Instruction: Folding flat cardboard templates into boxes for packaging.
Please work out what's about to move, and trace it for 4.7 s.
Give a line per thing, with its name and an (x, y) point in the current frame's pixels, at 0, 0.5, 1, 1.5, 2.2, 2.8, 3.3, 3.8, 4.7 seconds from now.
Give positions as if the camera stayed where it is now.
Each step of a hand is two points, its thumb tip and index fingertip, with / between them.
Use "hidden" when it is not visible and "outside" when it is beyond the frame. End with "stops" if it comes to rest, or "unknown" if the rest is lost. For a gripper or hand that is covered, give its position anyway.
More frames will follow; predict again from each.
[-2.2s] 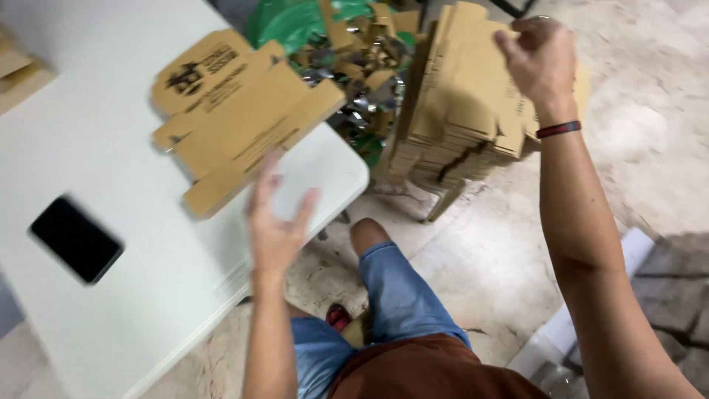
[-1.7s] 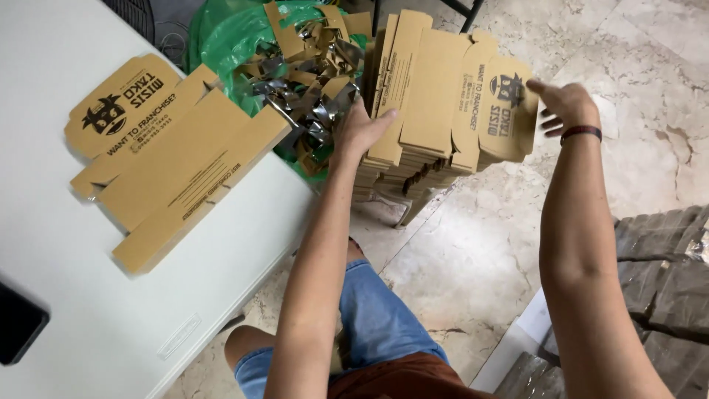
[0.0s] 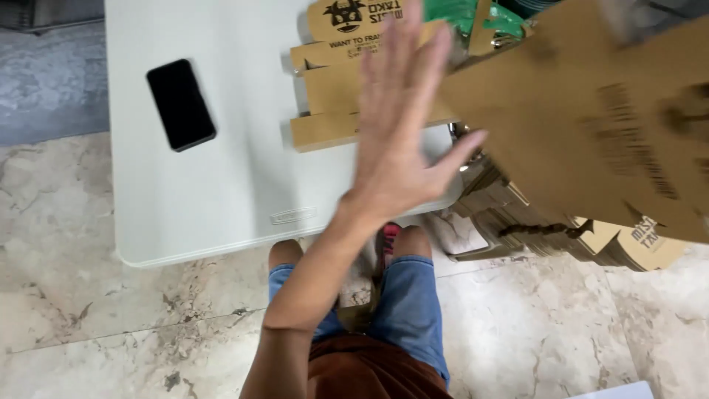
bundle of flat cardboard box templates: hidden (382, 164) (398, 155) (405, 140) (395, 179) (355, 262) (311, 342) (303, 332) (295, 369)
left hand: (493, 139)/(437, 41) (328, 198)/(295, 151) (347, 185)/(330, 163) (352, 189)/(336, 172) (350, 194)/(339, 175) (278, 267)/(289, 248) (273, 322)/(272, 304) (253, 305)/(253, 277) (306, 305)/(301, 304)

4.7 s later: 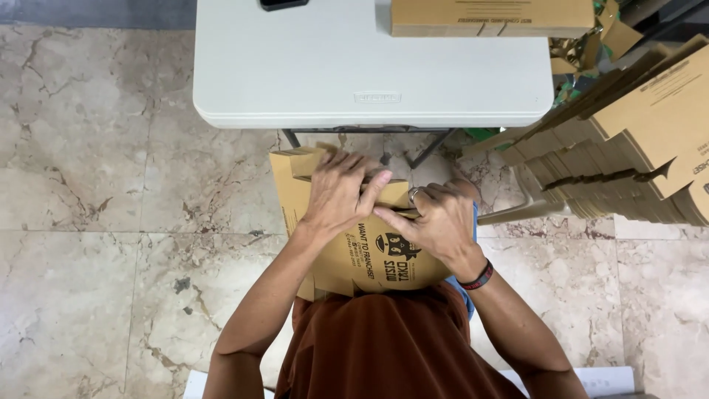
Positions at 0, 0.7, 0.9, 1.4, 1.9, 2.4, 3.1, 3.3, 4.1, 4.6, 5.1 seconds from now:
bundle of flat cardboard box templates: (360, 235) (374, 236) (370, 236) (365, 234) (371, 239) (379, 248) (379, 255) (374, 255) (378, 250) (381, 247) (389, 233)
left hand: (384, 173)/(370, 180) (371, 169)/(363, 182) (368, 165)/(364, 180) (345, 164)/(345, 183) (311, 182)/(304, 222) (298, 184)/(296, 224) (303, 190)/(306, 231) (304, 191)/(306, 231) (304, 193)/(296, 231) (306, 193)/(296, 230) (315, 182)/(304, 221)
right hand: (379, 218)/(418, 225) (356, 211)/(400, 218) (357, 211)/(398, 219) (353, 223)/(390, 216) (403, 222)/(411, 190) (446, 273)/(429, 255) (444, 271)/(427, 262) (436, 266)/(424, 262) (437, 277)/(420, 247) (431, 247)/(419, 212) (451, 239)/(420, 230)

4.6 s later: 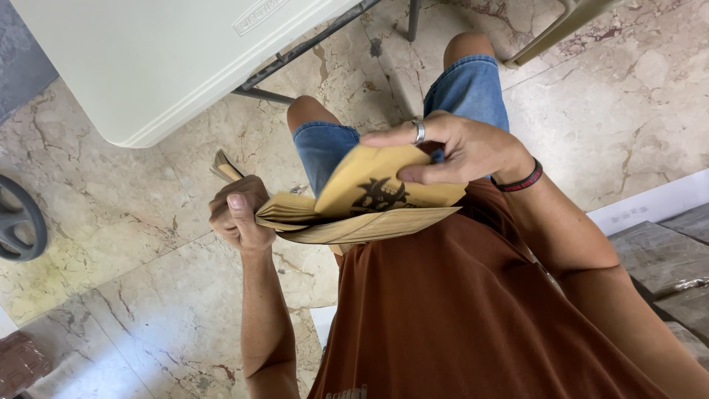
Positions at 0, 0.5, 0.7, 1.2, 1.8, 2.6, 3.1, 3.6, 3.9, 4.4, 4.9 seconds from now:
bundle of flat cardboard box templates: (346, 211) (346, 192) (348, 157) (378, 140) (379, 178) (371, 181) (374, 182) (370, 177) (371, 173) (367, 175) (362, 180)
left hand: (234, 197)/(261, 227) (236, 180)/(261, 216) (253, 138)/(275, 181) (294, 105)/(304, 151) (273, 158)/(298, 199) (261, 185)/(289, 214) (260, 174)/(288, 206) (263, 157)/(289, 192) (261, 163)/(289, 199) (260, 165)/(288, 197) (263, 162)/(283, 198)
right hand: (404, 184)/(364, 155) (414, 172)/(380, 172) (428, 128)/(390, 139) (474, 88)/(453, 116) (481, 197)/(439, 159) (450, 180)/(418, 162) (429, 146)/(395, 106) (435, 174)/(405, 146) (440, 175)/(406, 148) (434, 167)/(403, 144) (441, 189)/(389, 136)

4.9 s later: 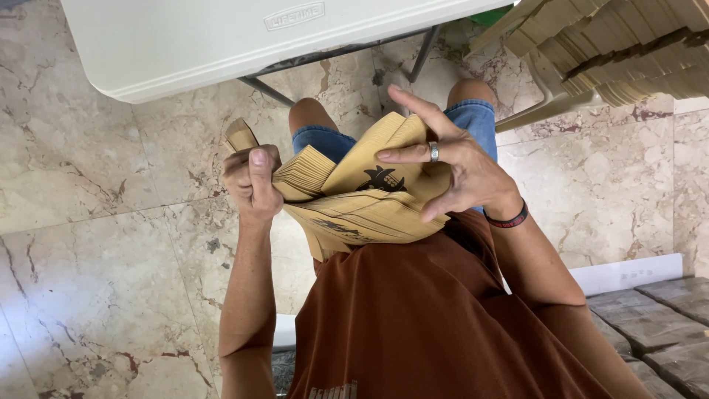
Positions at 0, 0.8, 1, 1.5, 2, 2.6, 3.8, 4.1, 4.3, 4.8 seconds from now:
left hand: (259, 151)/(266, 191) (258, 159)/(257, 197) (258, 159)/(258, 197) (261, 156)/(259, 194) (262, 158)/(261, 199) (260, 159)/(261, 196) (248, 166)/(250, 201) (252, 168)/(253, 204) (254, 169)/(253, 204) (257, 161)/(255, 197)
right hand: (418, 220)/(385, 162) (413, 209)/(381, 163) (412, 210)/(381, 163) (411, 170)/(373, 168) (402, 222)/(374, 168) (393, 189)/(379, 160) (383, 224)/(357, 173) (390, 221)/(361, 174) (392, 219)/(362, 173) (389, 184)/(357, 176)

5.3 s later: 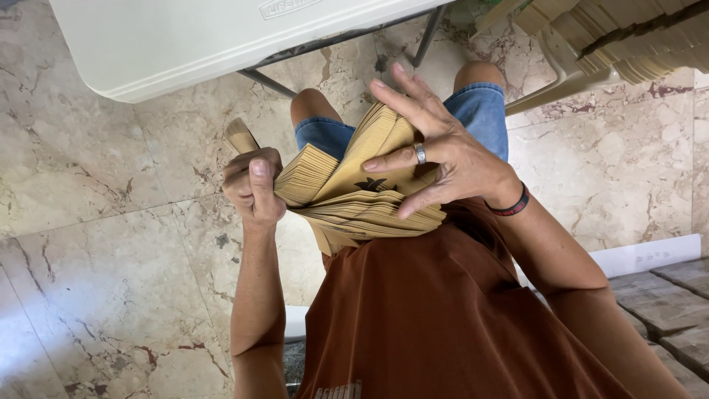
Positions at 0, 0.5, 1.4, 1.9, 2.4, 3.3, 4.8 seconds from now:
right hand: (395, 217)/(367, 168) (390, 192)/(369, 159) (390, 214)/(361, 169) (380, 174)/(353, 172) (386, 226)/(356, 176) (385, 180)/(349, 183) (368, 185)/(347, 187)

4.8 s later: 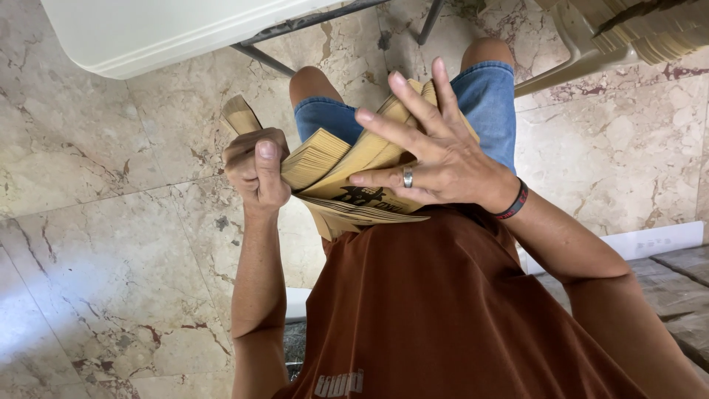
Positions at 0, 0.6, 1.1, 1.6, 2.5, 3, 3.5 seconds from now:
bundle of flat cardboard box templates: (346, 177) (345, 176) (347, 175) (352, 168) (359, 145) (372, 147) (369, 172)
few flat cardboard box templates: hidden hidden hidden hidden (424, 269) outside outside
left hand: (267, 140)/(268, 177) (267, 141)/(268, 178) (268, 140)/(267, 177) (301, 112)/(302, 143) (335, 114)/(323, 63) (358, 128)/(342, 60) (373, 145)/(368, 117)
right hand: (371, 170)/(348, 172) (375, 226)/(346, 177) (371, 188)/(350, 167) (396, 191)/(386, 173) (462, 241)/(424, 223) outside outside

